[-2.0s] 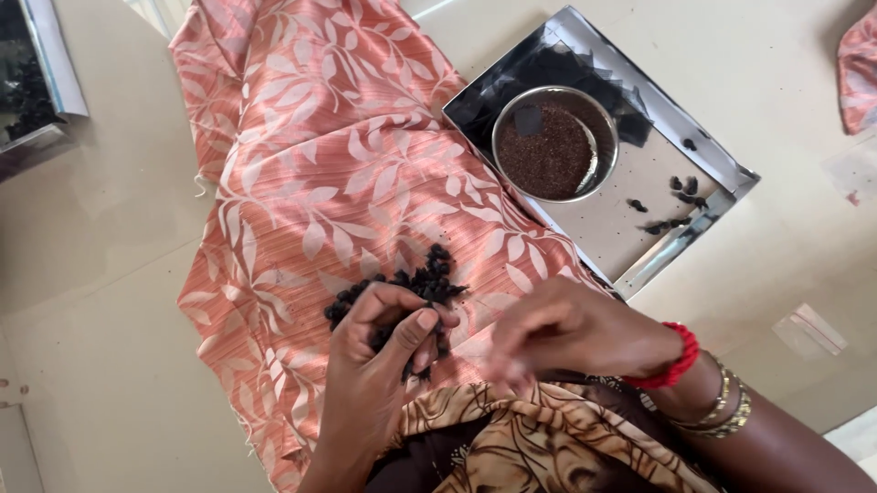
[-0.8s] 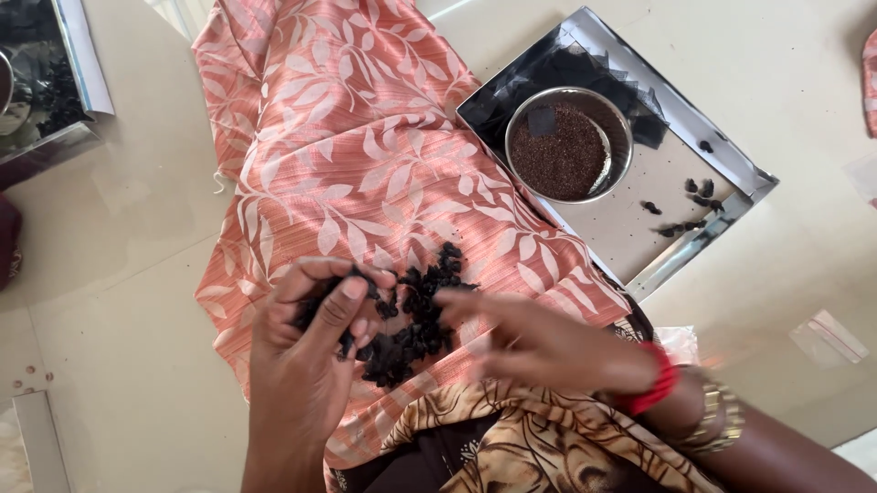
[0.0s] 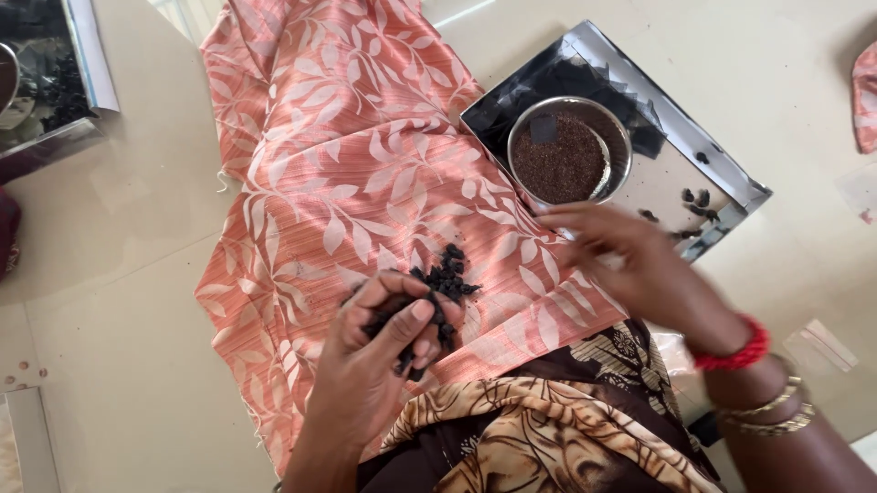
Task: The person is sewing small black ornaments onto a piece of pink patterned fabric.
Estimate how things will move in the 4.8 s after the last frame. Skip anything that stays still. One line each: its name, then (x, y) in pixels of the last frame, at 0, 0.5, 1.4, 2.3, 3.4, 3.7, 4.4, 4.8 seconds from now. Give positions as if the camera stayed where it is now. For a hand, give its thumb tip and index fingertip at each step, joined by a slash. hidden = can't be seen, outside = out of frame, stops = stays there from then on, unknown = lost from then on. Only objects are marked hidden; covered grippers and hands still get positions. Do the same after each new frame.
string of black ornaments: (414, 310) (403, 310) (403, 311) (405, 307) (396, 321) (408, 334) (399, 313) (404, 314)
left hand: (416, 306)/(419, 298) (410, 309)/(415, 303) (413, 331)/(429, 320) (436, 327)/(436, 324) (402, 340)/(396, 333) (444, 380)/(443, 377) (425, 308)/(436, 310) (451, 318)/(458, 320)
right hand: (561, 260)/(533, 226) (528, 285)/(502, 252) (582, 250)/(535, 261) (518, 317)/(490, 294) (665, 328)/(661, 359) (589, 265)/(564, 249) (480, 316)/(457, 309) (474, 320)/(460, 299)

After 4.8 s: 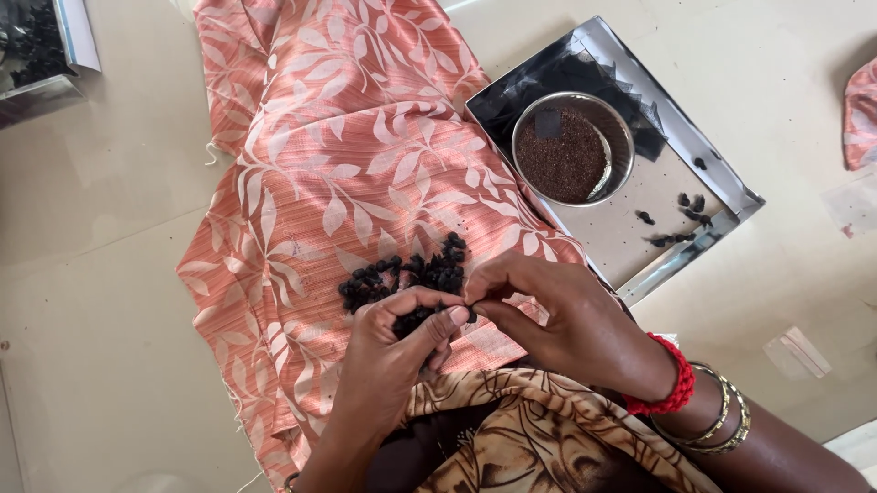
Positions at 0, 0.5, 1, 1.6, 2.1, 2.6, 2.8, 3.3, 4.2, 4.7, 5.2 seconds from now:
left hand: (458, 311)/(464, 313) (442, 306)/(444, 299) (411, 309)/(407, 300) (401, 318)/(400, 313) (417, 308)/(416, 295) (421, 309)/(423, 296) (445, 341)/(454, 328) (446, 335)/(441, 329) (447, 337)/(450, 332) (416, 316)/(423, 311) (415, 318)/(429, 316)
right hand: (485, 314)/(472, 291) (467, 317)/(456, 253) (469, 307)/(453, 308) (460, 312)/(443, 320) (475, 376)/(464, 386) (497, 391)/(471, 404) (480, 344)/(448, 349) (549, 349)/(532, 360) (523, 311)/(510, 315) (476, 322)/(412, 292) (493, 325)/(453, 251)

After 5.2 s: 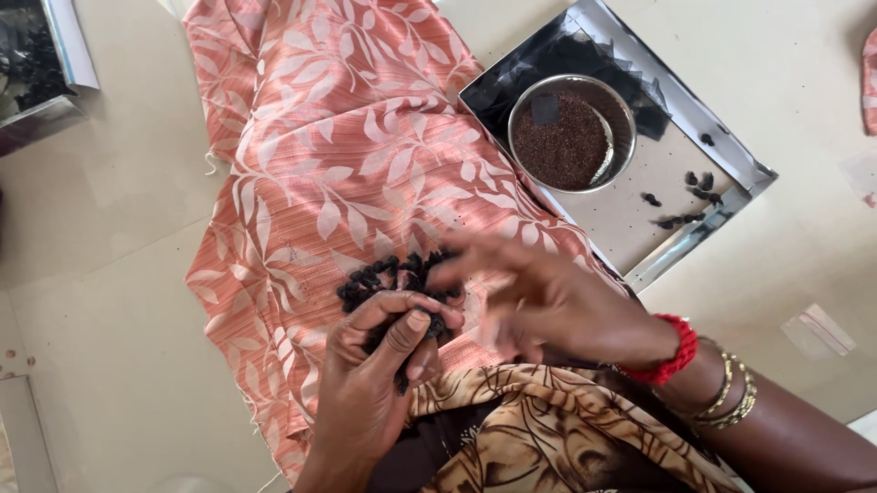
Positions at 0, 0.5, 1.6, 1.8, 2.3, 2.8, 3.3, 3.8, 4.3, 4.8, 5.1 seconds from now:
left hand: (412, 317)/(426, 313) (385, 315)/(398, 311) (406, 318)/(415, 311) (428, 325)/(438, 315) (449, 334)/(451, 330) (417, 314)/(427, 304) (460, 344)/(467, 338) (465, 353)/(466, 352) (449, 331)/(440, 323) (471, 338)/(458, 321) (469, 331)/(460, 321)
right hand: (492, 320)/(448, 247) (561, 287)/(543, 304) (558, 267)/(554, 232) (523, 299)/(494, 279) (470, 330)/(461, 318) (444, 351)/(417, 332) (522, 265)/(513, 268) (531, 243)/(519, 244) (523, 262)/(499, 237) (477, 329)/(475, 322) (470, 322)/(476, 317)

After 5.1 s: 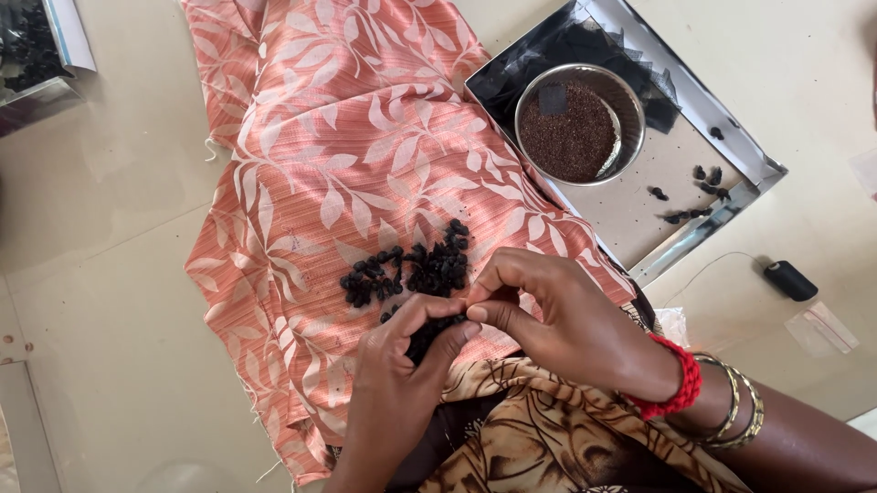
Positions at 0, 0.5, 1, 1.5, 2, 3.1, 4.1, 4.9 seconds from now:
left hand: (473, 327)/(464, 316) (455, 332)/(458, 330) (433, 342)/(437, 339) (425, 336)/(430, 330) (425, 322)/(426, 309) (443, 325)/(445, 321) (421, 328)/(428, 326) (465, 318)/(474, 317)
right hand: (474, 318)/(479, 312) (477, 320)/(455, 288) (500, 295)/(493, 302) (456, 364)/(406, 288) (462, 372)/(449, 380) (469, 283)/(438, 249) (614, 236)/(620, 255) (532, 263)/(509, 224)

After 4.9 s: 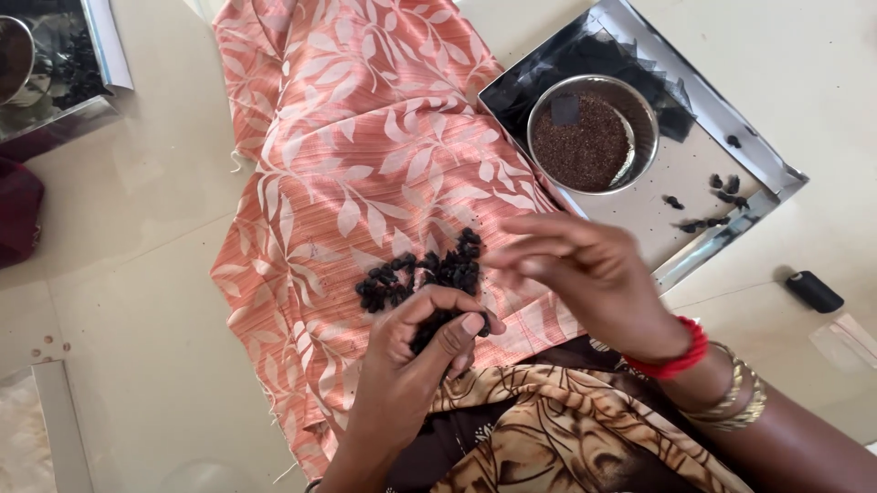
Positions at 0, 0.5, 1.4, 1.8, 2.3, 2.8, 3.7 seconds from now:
string of black ornaments: (428, 301) (424, 298) (429, 292) (441, 271) (433, 257) (419, 277) (424, 283)
small black ornament: hidden hidden hidden (706, 174) (612, 183) (488, 304) (463, 301)
left hand: (474, 317)/(483, 316) (449, 320)/(463, 299) (443, 328)/(449, 320) (518, 336)/(521, 330) (484, 284)/(492, 288) (476, 301)/(483, 297) (450, 298)/(456, 293)
right hand: (540, 263)/(517, 225) (493, 341)/(441, 328) (726, 302)/(713, 309) (723, 189)/(712, 179) (620, 188)/(609, 187) (502, 307)/(489, 285) (493, 332)/(470, 305)

